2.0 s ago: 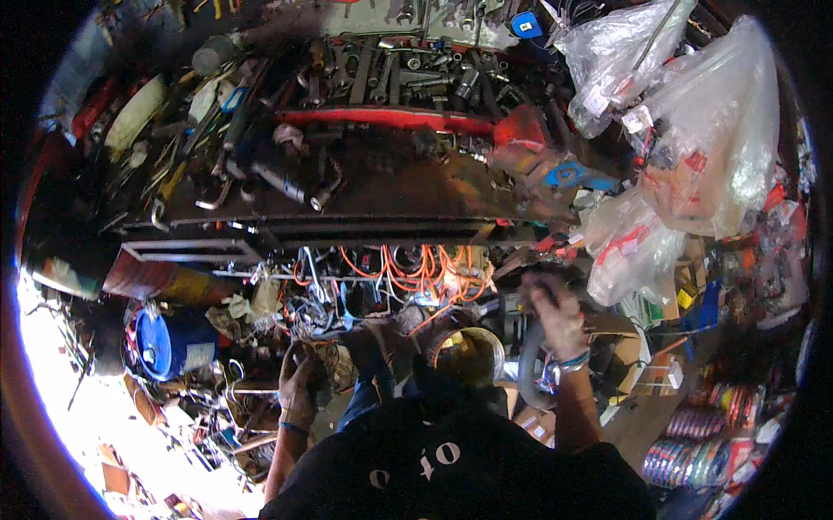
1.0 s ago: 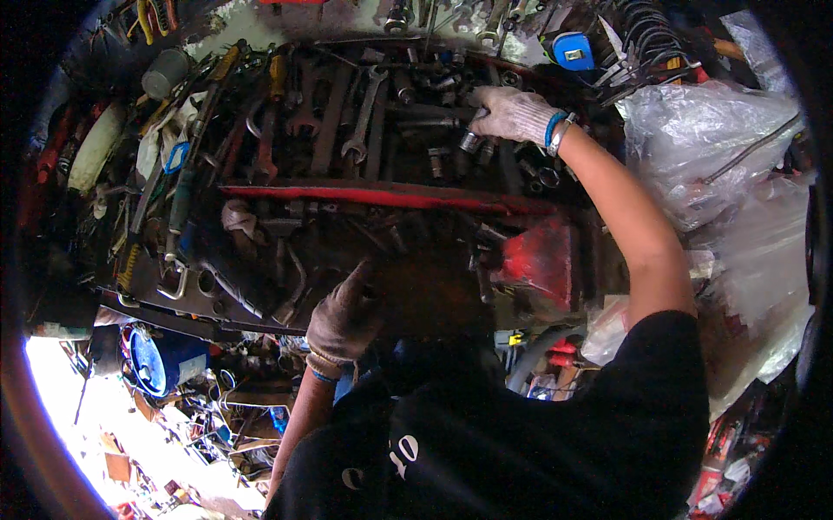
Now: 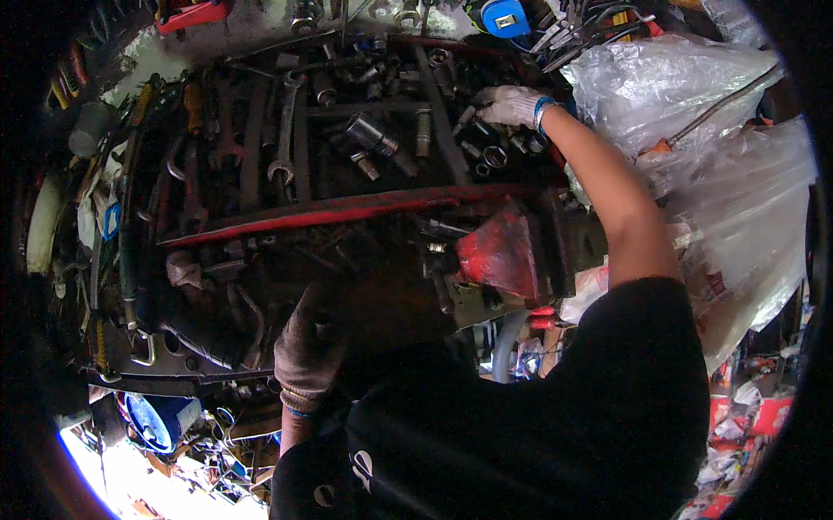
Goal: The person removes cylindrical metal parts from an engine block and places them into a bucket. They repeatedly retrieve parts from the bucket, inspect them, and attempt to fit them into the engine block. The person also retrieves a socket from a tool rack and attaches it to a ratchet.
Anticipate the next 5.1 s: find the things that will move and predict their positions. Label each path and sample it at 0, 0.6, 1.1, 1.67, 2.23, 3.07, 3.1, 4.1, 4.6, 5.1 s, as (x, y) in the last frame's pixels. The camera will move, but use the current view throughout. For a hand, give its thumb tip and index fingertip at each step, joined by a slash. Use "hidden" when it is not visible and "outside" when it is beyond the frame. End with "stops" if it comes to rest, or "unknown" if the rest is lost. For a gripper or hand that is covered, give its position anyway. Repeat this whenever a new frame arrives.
small chrome socket: hidden hidden hidden hidden hidden hidden hidden hidden (524, 134) (490, 95)
right hand: (479, 118)/(485, 108) (479, 99)/(480, 79) (470, 87)/(451, 76) (456, 70)/(457, 68) (476, 64)/(478, 65) (531, 109)/(535, 95) (537, 109)/(539, 97) (545, 147)/(541, 125) (532, 145)/(529, 117) (496, 109)/(479, 78)

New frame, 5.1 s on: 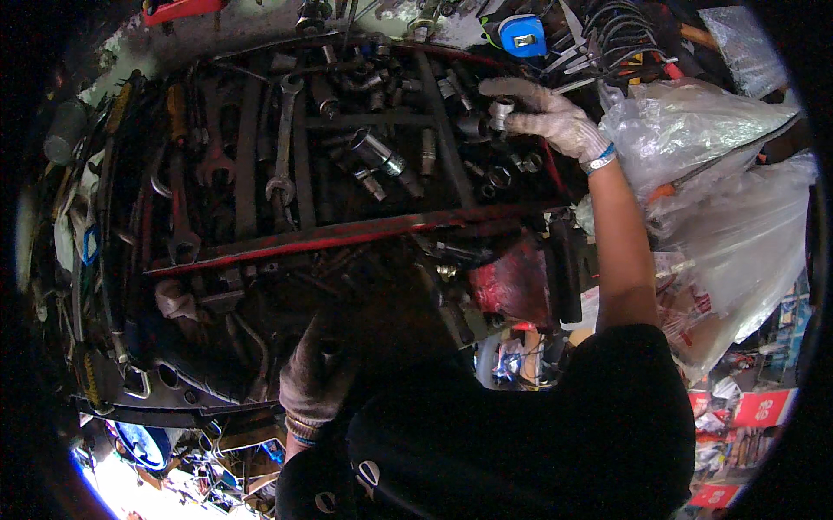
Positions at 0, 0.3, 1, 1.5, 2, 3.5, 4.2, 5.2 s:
long black cylindrical metal part: (329, 351) (331, 350) (328, 354) (327, 351) (307, 306) (363, 428) (307, 484) (305, 462)
short dark steel socket: hidden hidden hidden hidden (473, 87) (396, 424) (297, 489) (285, 464)
left hand: (348, 358)/(317, 314) (349, 358)/(318, 315) (345, 357)/(314, 316) (344, 358)/(314, 318) (317, 314)/(292, 275) (340, 456)/(340, 400) (295, 492)/(318, 481) (294, 460)/(314, 465)
right hand: (506, 130)/(489, 95) (511, 112)/(482, 89) (508, 103)/(508, 91) (501, 131)/(493, 99) (478, 118)/(482, 71) (408, 415)/(330, 428) (313, 493)/(268, 480) (299, 468)/(270, 458)

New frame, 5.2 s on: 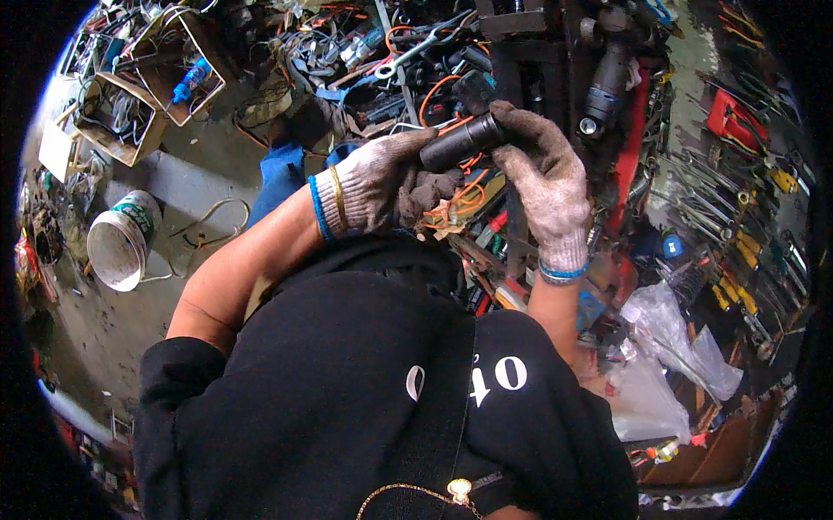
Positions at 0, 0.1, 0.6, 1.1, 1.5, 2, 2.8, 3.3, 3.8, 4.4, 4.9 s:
long black cylindrical metal part: (448, 148) (448, 150) (447, 149) (453, 158) (447, 159) (441, 159) (435, 152) (436, 146) (432, 139) (409, 132) (400, 132)
short dark steel socket: (487, 130) (486, 130) (479, 129) (479, 139) (471, 141) (465, 143) (466, 145) (466, 139) (466, 139) (433, 151) (425, 153)
left hand: (431, 128)/(454, 163) (429, 131)/(450, 161) (433, 134)/(455, 163) (438, 143)/(450, 160) (436, 151)/(446, 159) (426, 149)/(440, 159) (418, 136)/(430, 147) (418, 129)/(428, 140) (416, 111)/(424, 130) (395, 113)/(404, 107) (378, 85)/(406, 115)
right hand: (500, 153)/(502, 112) (499, 151)/(500, 115) (488, 148)/(493, 120) (482, 140)/(486, 132) (473, 140)/(481, 134) (468, 139)/(475, 134) (470, 145)/(476, 142) (469, 142)/(476, 138) (467, 141)/(474, 142) (429, 165)/(447, 159) (418, 170)/(440, 157)

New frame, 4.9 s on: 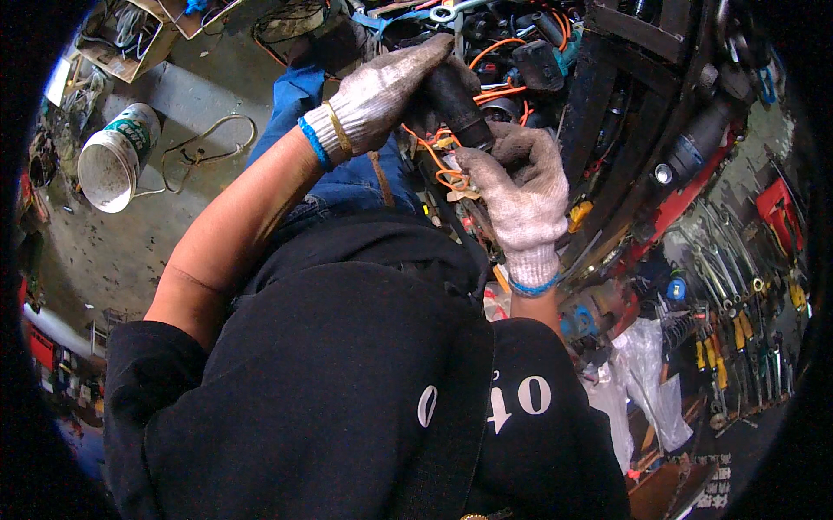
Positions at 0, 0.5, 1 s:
left hand: (438, 36)/(461, 80) (418, 105)/(442, 65) (428, 86)/(443, 68)
right hand: (461, 156)/(491, 145) (449, 159)/(481, 154) (445, 163)/(480, 154)

